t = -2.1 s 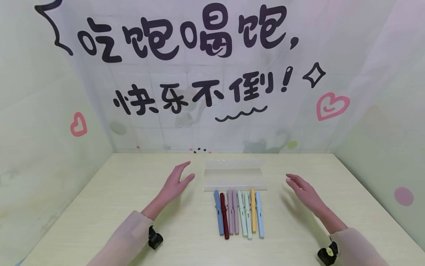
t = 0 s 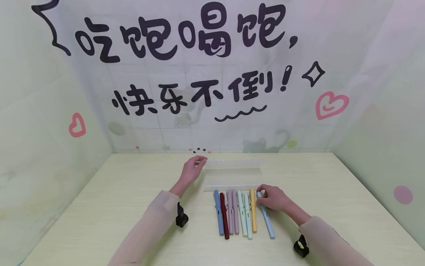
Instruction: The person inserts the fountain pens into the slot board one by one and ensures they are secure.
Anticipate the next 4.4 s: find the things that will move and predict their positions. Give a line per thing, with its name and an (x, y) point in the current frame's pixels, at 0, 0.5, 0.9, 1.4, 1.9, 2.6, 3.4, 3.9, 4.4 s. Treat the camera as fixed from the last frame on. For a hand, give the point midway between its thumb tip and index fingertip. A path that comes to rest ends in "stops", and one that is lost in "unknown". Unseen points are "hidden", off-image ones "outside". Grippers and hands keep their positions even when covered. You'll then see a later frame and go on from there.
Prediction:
light blue fountain pen: (266, 215) (268, 215) (267, 205) (266, 191) (265, 177) (260, 164) (262, 167) stops
right hand: (251, 196) (254, 193) (256, 183) (259, 171) (258, 158) (255, 147) (255, 151) stops

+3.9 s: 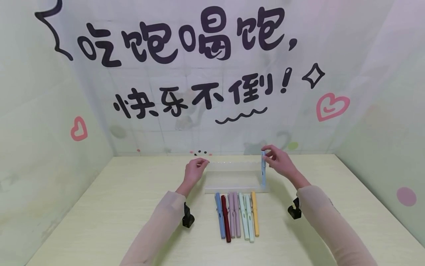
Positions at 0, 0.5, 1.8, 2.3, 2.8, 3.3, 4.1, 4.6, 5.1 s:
right hand: (256, 154) (255, 153) (256, 152) (259, 151) (260, 159) (248, 186) (246, 197) (246, 200) (246, 196)

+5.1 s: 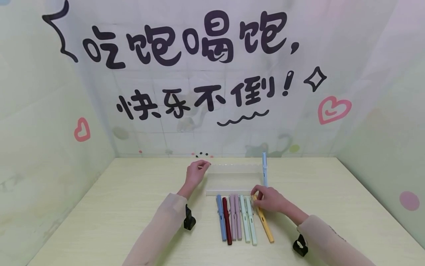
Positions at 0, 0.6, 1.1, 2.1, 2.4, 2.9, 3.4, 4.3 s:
yellow fountain pen: (263, 219) (261, 206) (260, 197) (262, 171) (262, 167) (261, 168) (260, 171) (259, 172)
right hand: (247, 199) (249, 185) (250, 176) (254, 151) (256, 148) (254, 152) (253, 156) (252, 156)

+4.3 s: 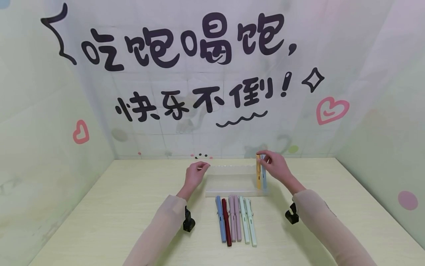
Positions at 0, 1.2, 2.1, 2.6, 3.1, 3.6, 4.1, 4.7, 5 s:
right hand: (251, 157) (250, 156) (250, 155) (247, 162) (243, 193) (241, 202) stops

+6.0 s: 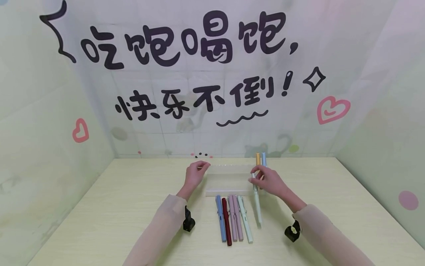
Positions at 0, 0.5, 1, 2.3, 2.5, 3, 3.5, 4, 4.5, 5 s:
mint green fountain pen: (256, 199) (259, 187) (257, 172) (255, 168) (254, 170) stops
right hand: (244, 177) (247, 164) (248, 152) stops

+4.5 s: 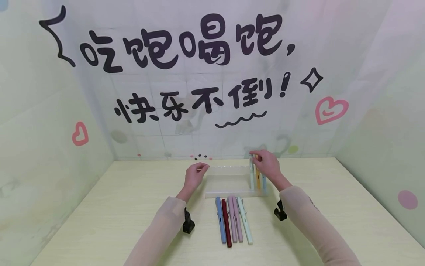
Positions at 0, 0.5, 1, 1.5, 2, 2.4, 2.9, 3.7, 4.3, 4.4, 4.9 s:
mint green fountain pen: (244, 220) (244, 220) (244, 220) (244, 220) (249, 221) (254, 220) (256, 221) (254, 213) (254, 198) (254, 196) (253, 187)
right hand: (244, 156) (245, 155) (240, 172) (235, 199) (234, 203) (235, 205) (235, 203) (236, 192) (238, 176) (239, 173) (240, 163)

